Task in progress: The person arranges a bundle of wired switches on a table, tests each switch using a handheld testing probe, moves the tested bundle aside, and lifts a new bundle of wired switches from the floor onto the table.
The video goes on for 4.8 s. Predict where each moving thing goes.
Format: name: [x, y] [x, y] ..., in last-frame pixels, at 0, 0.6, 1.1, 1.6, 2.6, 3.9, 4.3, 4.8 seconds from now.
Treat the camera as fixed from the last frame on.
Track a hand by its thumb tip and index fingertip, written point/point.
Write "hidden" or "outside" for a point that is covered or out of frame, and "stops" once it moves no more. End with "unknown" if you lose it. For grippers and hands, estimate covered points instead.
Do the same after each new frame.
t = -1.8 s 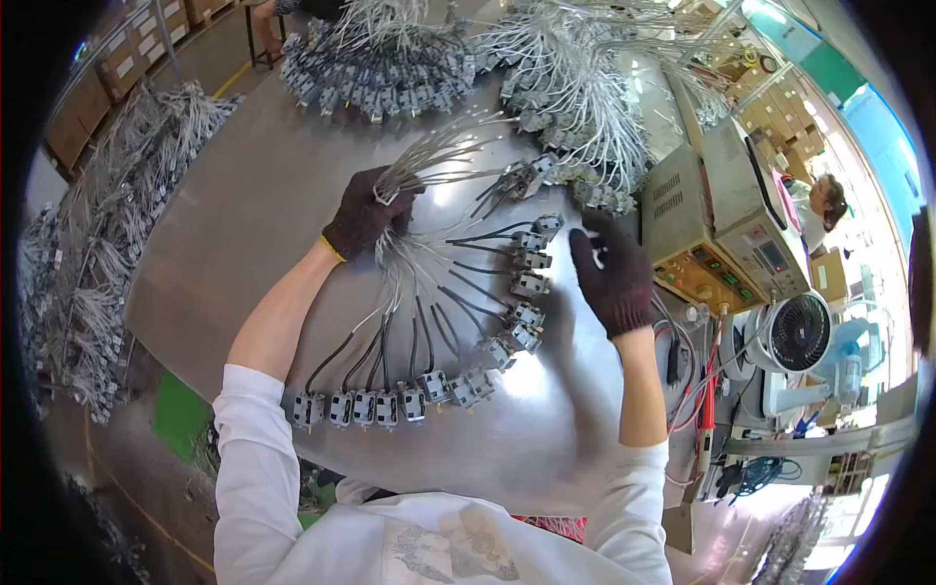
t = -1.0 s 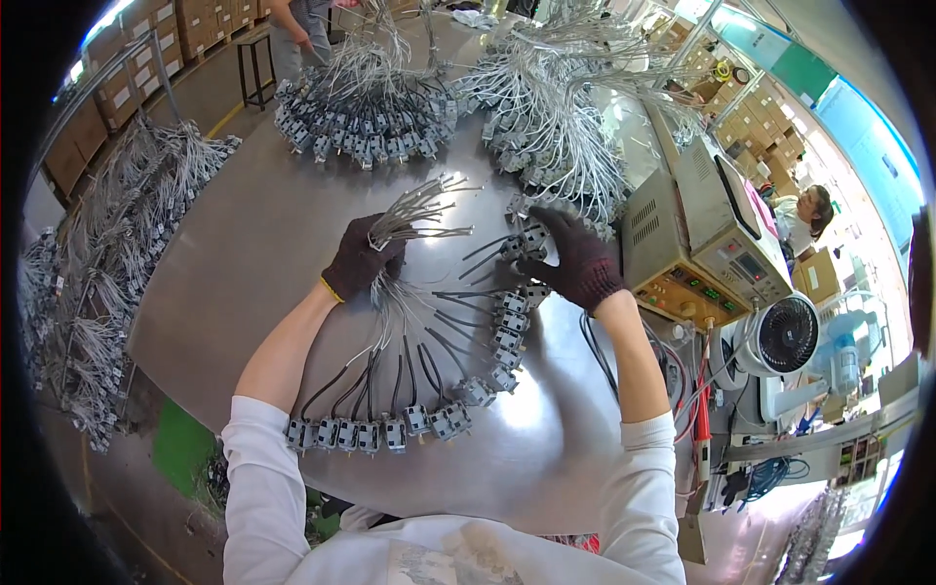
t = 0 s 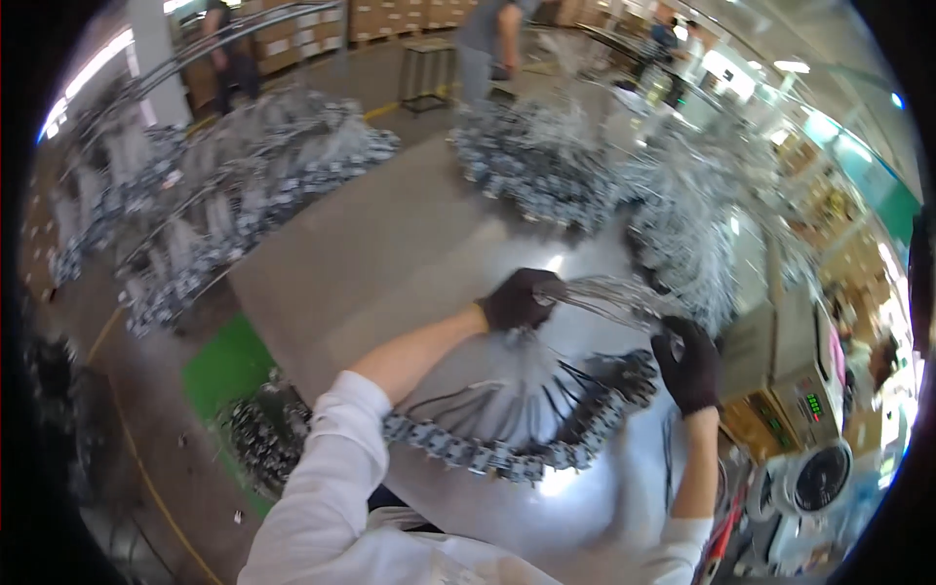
bundle of wired switches: [534, 395] [513, 400] [518, 399] [514, 400] [522, 402] [566, 391] [555, 389] [548, 390]
left hand: [557, 300]/[561, 298] [552, 307]/[559, 303] [548, 294]/[563, 279] [539, 305]/[554, 285] [548, 300]/[557, 284] [592, 352]/[632, 344] [576, 350]/[620, 346] [576, 352]/[618, 347]
right hand: [659, 339]/[666, 323] [610, 381]/[609, 365] [614, 374]/[612, 362] [606, 380]/[604, 368] [615, 382]/[615, 369] [654, 362]/[648, 354] [654, 357]/[647, 341] [649, 360]/[643, 342]

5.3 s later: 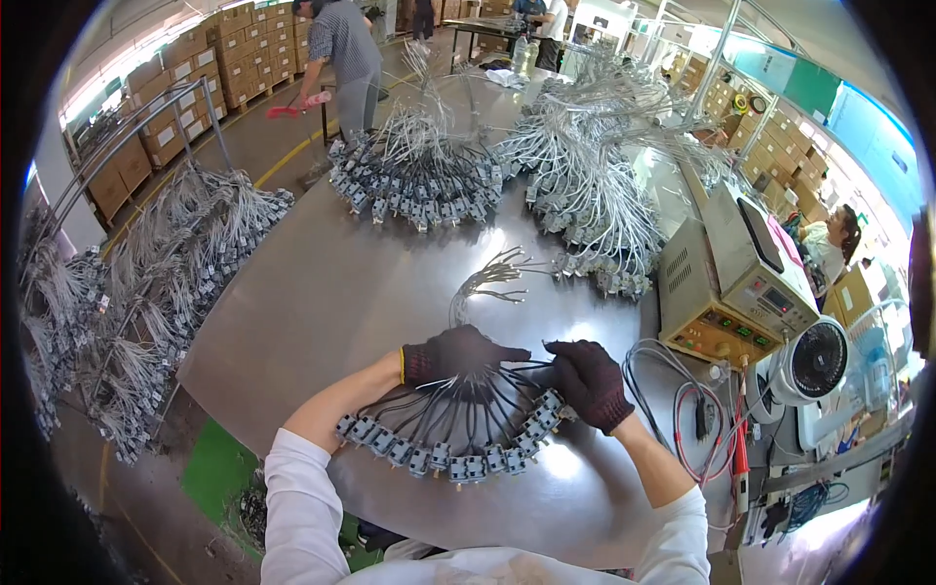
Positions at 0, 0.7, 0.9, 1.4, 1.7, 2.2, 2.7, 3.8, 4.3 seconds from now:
bundle of wired switches: [462, 404] [495, 380] [502, 380] [502, 377] [499, 378] [482, 380] stops
handheld test probe with gray cables: [702, 417] [702, 417] [707, 385] [689, 368] [641, 380] [601, 380] [590, 316] [595, 331] [592, 337]
left hand: [489, 362]/[529, 348] [502, 347]/[537, 336] [506, 347]/[542, 334] [507, 347]/[542, 331] [505, 345]/[539, 334] [492, 346]/[528, 336] [482, 344]/[520, 340] [485, 346]/[523, 344] [491, 345]/[527, 340]
right hand: [565, 360]/[557, 344] [696, 377]/[712, 366] [698, 390]/[718, 386] [676, 376]/[689, 363] [646, 371]/[627, 359] [590, 393]/[581, 379] [581, 327]/[581, 310] [582, 343]/[578, 327] [586, 347]/[583, 330]

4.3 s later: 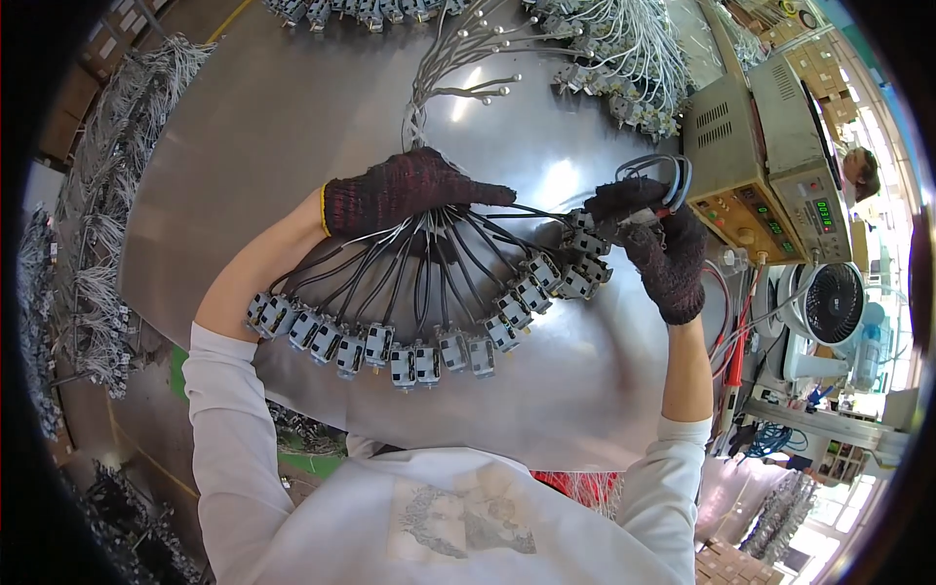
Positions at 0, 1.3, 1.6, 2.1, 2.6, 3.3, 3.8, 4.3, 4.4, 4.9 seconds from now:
bundle of wired switches: [431, 263] [424, 267] [427, 268] [423, 270] [416, 274] [415, 275] [412, 277] [415, 283] [415, 288] [386, 319]
handheld test probe with gray cables: [643, 216] [643, 252] [649, 277] [640, 286] [581, 284] [579, 285] [575, 277] [594, 279] [601, 282] [605, 298]
left hand: [454, 199]/[515, 196] [440, 241]/[497, 195] [449, 233]/[507, 195] [449, 198]/[507, 197] [434, 230]/[493, 200] [433, 201]/[497, 199] [431, 216]/[488, 196] [421, 203]/[491, 190] [422, 206]/[496, 191] [381, 241]/[468, 204]
right hand: [624, 229]/[620, 196] [627, 252]/[619, 224] [626, 270]/[621, 243] [603, 276]/[602, 243] [539, 282]/[549, 243] [538, 280]/[541, 247] [538, 268]/[541, 230] [537, 277]/[549, 228] [548, 281]/[566, 225] [561, 303]/[582, 222]

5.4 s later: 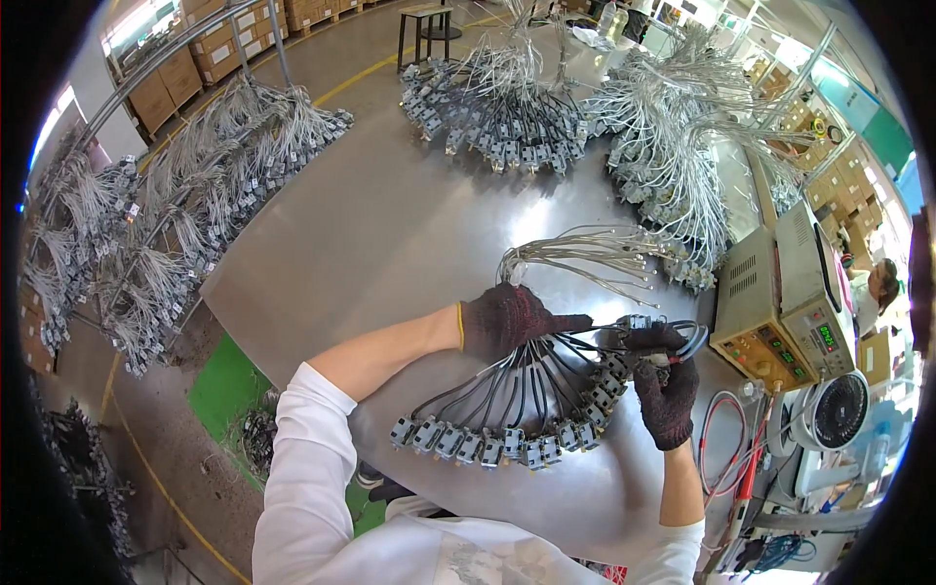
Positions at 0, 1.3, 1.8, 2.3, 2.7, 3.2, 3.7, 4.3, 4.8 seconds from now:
left hand: [528, 329]/[589, 317] [526, 324]/[589, 315] [521, 326]/[583, 310] [515, 339]/[580, 320] [516, 343]/[580, 323] [507, 347]/[573, 322] [509, 343]/[572, 325] [504, 347]/[570, 324] [513, 347]/[570, 326]
right hand: [642, 359]/[643, 336] [645, 359]/[649, 332] [638, 359]/[641, 334] [633, 369]/[637, 344] [632, 377]/[637, 345] [629, 377]/[633, 347] stops

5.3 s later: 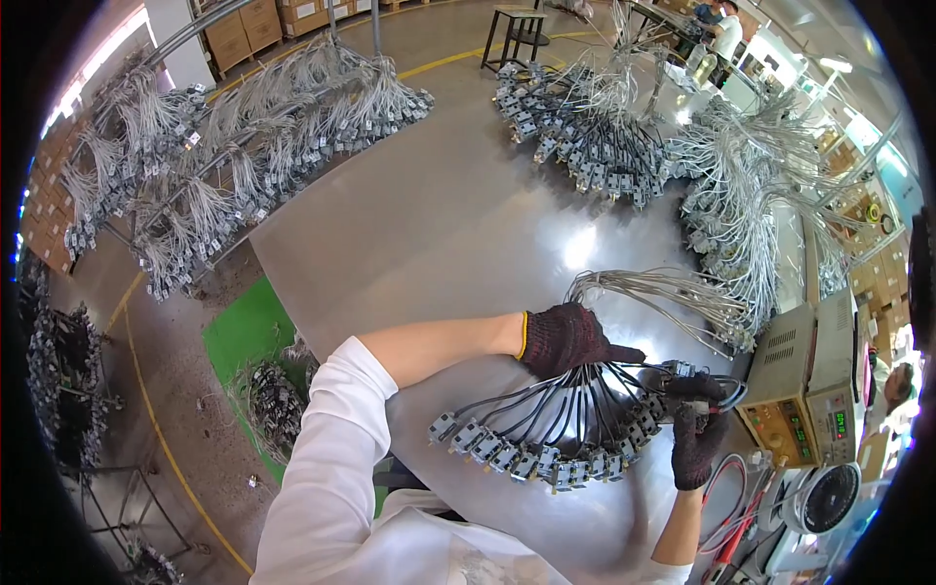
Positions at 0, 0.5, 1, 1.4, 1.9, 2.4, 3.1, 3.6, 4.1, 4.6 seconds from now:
bundle of wired switches: [573, 401] [573, 401] [571, 400] [582, 404] [594, 386] [590, 383] stops
handheld test probe with gray cables: [702, 408] [702, 409] [701, 408] [706, 413] [705, 390] [708, 418] [696, 436] [700, 431] [699, 426] [683, 403]
right hand: [680, 410]/[694, 377] [679, 412]/[695, 378] [676, 411]/[692, 378] [682, 410]/[692, 383] [688, 388]/[697, 367] [691, 403]/[690, 387] [676, 417]/[679, 399] [679, 416]/[682, 399] [678, 412]/[677, 395] [670, 401]/[673, 380]

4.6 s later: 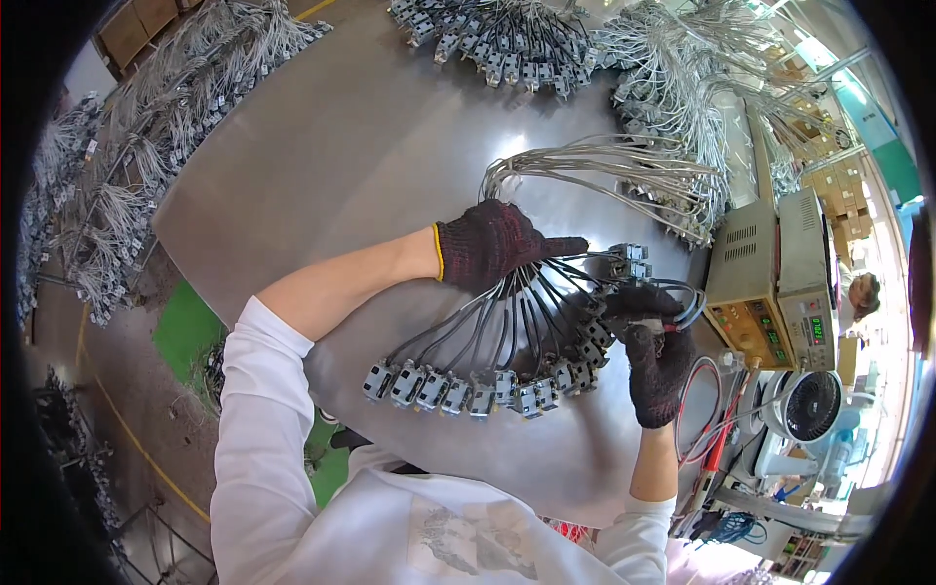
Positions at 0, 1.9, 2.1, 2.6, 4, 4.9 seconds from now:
bundle of wired switches: [521, 307] [532, 292] [535, 292] [533, 288] [542, 284] [542, 286]
handheld test probe with gray cables: [654, 326] [662, 361] [659, 355] [657, 335] [674, 369] [662, 380]
left hand: [509, 261]/[576, 235] [516, 257]/[579, 219] [517, 255]/[581, 216] [517, 256]/[572, 206] [513, 255]/[564, 196] [515, 257]/[565, 194]
right hand: [636, 327]/[635, 296] [646, 353]/[645, 322] [646, 352]/[639, 323] [639, 337]/[646, 299] [639, 350]/[643, 323] [635, 364]/[636, 335]

